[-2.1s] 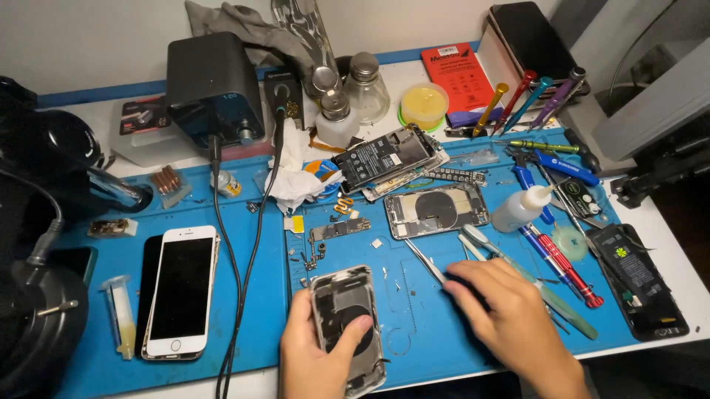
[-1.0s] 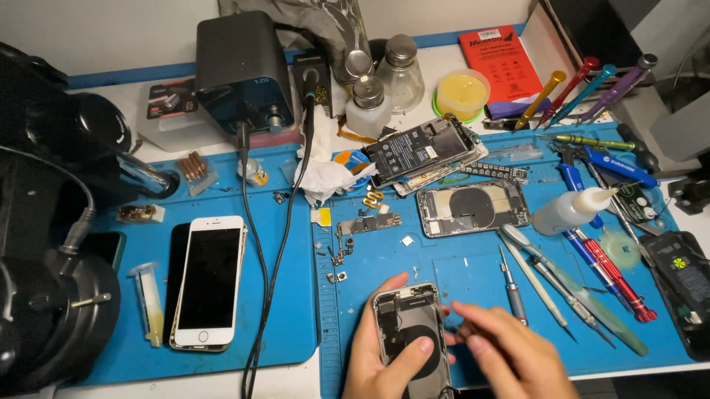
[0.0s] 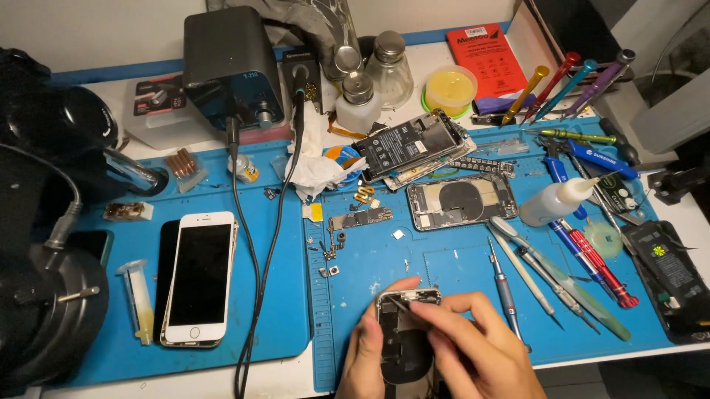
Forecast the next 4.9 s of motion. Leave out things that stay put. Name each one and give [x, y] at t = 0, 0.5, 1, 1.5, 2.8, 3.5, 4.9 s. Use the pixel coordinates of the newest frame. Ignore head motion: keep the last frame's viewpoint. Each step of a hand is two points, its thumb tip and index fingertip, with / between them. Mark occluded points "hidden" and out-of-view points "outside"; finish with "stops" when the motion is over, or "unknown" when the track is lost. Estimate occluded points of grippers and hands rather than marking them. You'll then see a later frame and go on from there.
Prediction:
open phone back housing with silver rim: [409, 349] [403, 351] [361, 324] [372, 318] [372, 299] [379, 305] [374, 306]
metal tweezers: [424, 317] [413, 320] [488, 289] [467, 279] [460, 283] [465, 297] [465, 297]
tiny metal phone part: hidden hidden hidden hidden hidden [438, 274] [463, 257]
left hand: [370, 315]/[417, 284] [343, 316]/[410, 283] [358, 305]/[340, 261] [377, 314]/[350, 272] [378, 305]/[342, 256] [403, 312]/[374, 270] unknown
right hand: [437, 334]/[412, 308] [430, 342]/[402, 316] [479, 293]/[482, 269] [453, 289]/[460, 268] [442, 273]/[442, 274] [440, 273]/[436, 272] [469, 255]/[466, 237]

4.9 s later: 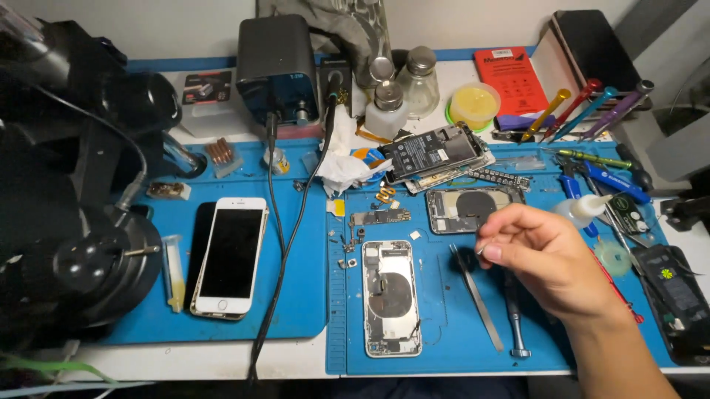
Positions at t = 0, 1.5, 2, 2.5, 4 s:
tiny metal phone part: [480, 252] [488, 239] [485, 239] [464, 261] [488, 274]
right hand: [487, 251]/[485, 234] [497, 241]/[495, 225] [492, 242]/[492, 227] [470, 266]/[471, 249] [481, 275]/[491, 260]

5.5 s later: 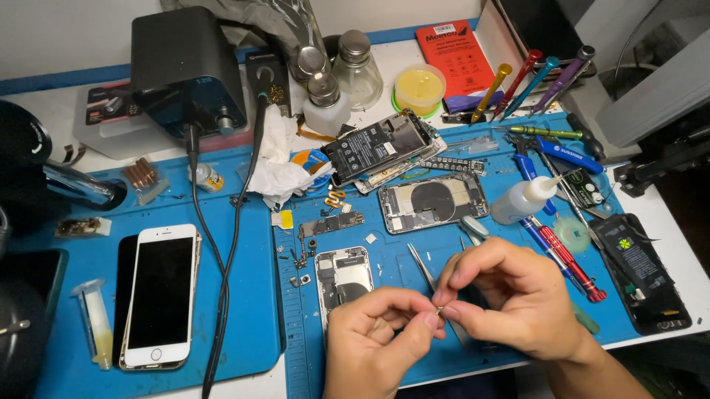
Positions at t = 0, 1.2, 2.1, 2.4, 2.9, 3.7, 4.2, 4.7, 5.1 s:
white-handled craft knife: [472, 276] [472, 276] [495, 270] [496, 275] [565, 282] [484, 377] stops
tiny metal phone part: [439, 310] [445, 319] [393, 339] [389, 325] [415, 331] [445, 362] [447, 361] [449, 358] [455, 363]
left hand: [435, 317]/[434, 314] [440, 328]/[440, 319] [394, 337]/[382, 342] [394, 331]/[387, 311] [416, 335]/[418, 324] [447, 362]/[435, 350] [449, 359]/[437, 346] [454, 363]/[442, 349] [462, 369]/[451, 347]
right hand: [448, 314]/[461, 285] [454, 325]/[476, 291] [508, 288]/[508, 276] [499, 300]/[502, 275] [527, 326]/[536, 287] [507, 396]/[503, 393] outside/[509, 393] outside/[496, 395] outside/[492, 388]

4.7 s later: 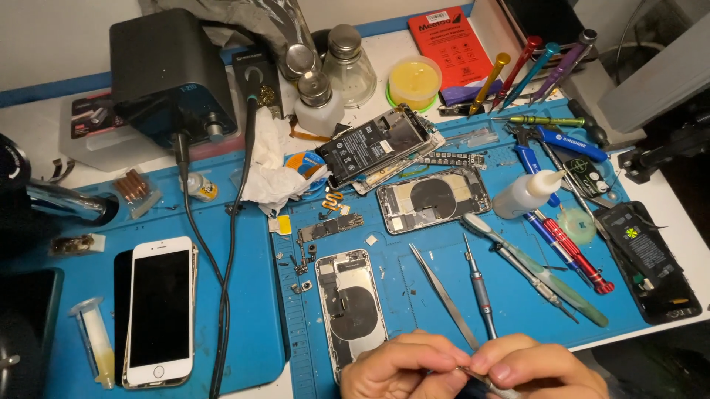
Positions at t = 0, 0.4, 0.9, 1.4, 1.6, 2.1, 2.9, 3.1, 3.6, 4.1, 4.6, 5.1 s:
white-handled craft knife: [501, 390] [499, 391] [499, 391] [492, 395] [504, 396] [506, 396] [503, 381] [501, 380] [500, 381] [500, 380] [499, 380] [559, 373]
tiny metal phone part: [460, 369] [467, 375] [470, 373] [464, 366] [458, 363] [466, 367] [453, 352] [453, 352] [453, 354] [453, 354] [455, 356] [441, 342]
left hand: [466, 373]/[452, 360] [474, 382]/[463, 359] [473, 374]/[464, 360] [465, 359]/[461, 358] [461, 366]/[451, 352] [468, 369]/[460, 351] [451, 360]/[450, 341] [451, 358]/[450, 340] [451, 358]/[451, 339] [452, 358]/[449, 340] [456, 362]/[452, 342] [437, 343]/[435, 331]
right hand: outside outside/[506, 398] outside/[498, 398] [455, 385]/[470, 365] outside outside [487, 388]/[502, 388] [483, 383]/[502, 387] [484, 386]/[502, 387] [481, 385]/[500, 387] [482, 385]/[500, 385] [506, 370]/[507, 340]

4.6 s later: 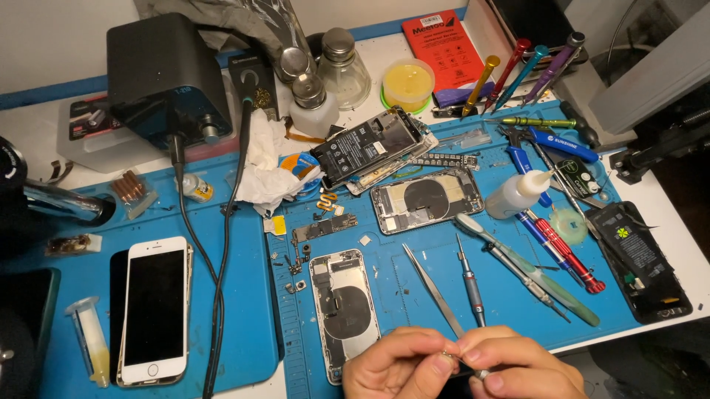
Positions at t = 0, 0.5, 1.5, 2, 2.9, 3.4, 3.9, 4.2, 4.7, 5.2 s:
white-handled craft knife: [488, 377] [545, 368] [484, 294] [475, 295] [479, 288] [476, 286] [487, 288] [481, 285] [495, 281] [528, 255]
tiny metal phone part: [446, 354] [432, 339] [405, 281] [403, 285] [403, 281] [405, 285] [410, 287] [408, 284] [399, 286] [376, 279]
left hand: [448, 359]/[443, 339] [428, 340]/[427, 329] [399, 284]/[399, 266] [401, 291]/[398, 266] [393, 283]/[400, 272] [402, 293]/[404, 281] [405, 294]/[407, 283] [404, 291]/[406, 281] [394, 288]/[396, 280] [376, 285]/[364, 285]
right hand: [472, 381]/[489, 381] [494, 366]/[495, 336] [414, 294]/[422, 274] [413, 292]/[423, 279] [419, 290]/[429, 272] [420, 290]/[429, 272] [423, 294]/[435, 272] [420, 290]/[431, 268] [440, 276]/[422, 273] [444, 277]/[438, 264]

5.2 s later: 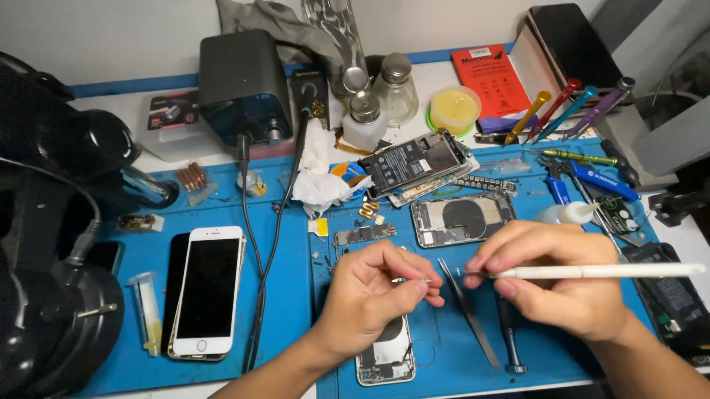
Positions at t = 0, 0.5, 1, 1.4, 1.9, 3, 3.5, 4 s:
white-handled craft knife: [582, 272] [566, 280] [566, 310] [559, 311] [552, 316] [538, 316] [534, 314] [530, 309]
tiny metal phone part: [427, 282] [442, 291] [443, 294] [442, 293] [439, 288] [436, 282] [433, 278] [432, 274]
left hand: [427, 287]/[415, 286] [438, 296]/[448, 284] [441, 299]/[452, 286] [440, 299]/[451, 285] [436, 294]/[447, 277] [434, 288]/[444, 272] [432, 284]/[440, 268] [431, 284]/[438, 264]
right hand: [498, 285]/[492, 273] [493, 298]/[490, 292] [477, 306]/[484, 300] [472, 305]/[479, 302] [468, 298]/[475, 299] [465, 297]/[469, 299] [458, 294]/[464, 296] [456, 293]/[463, 295]

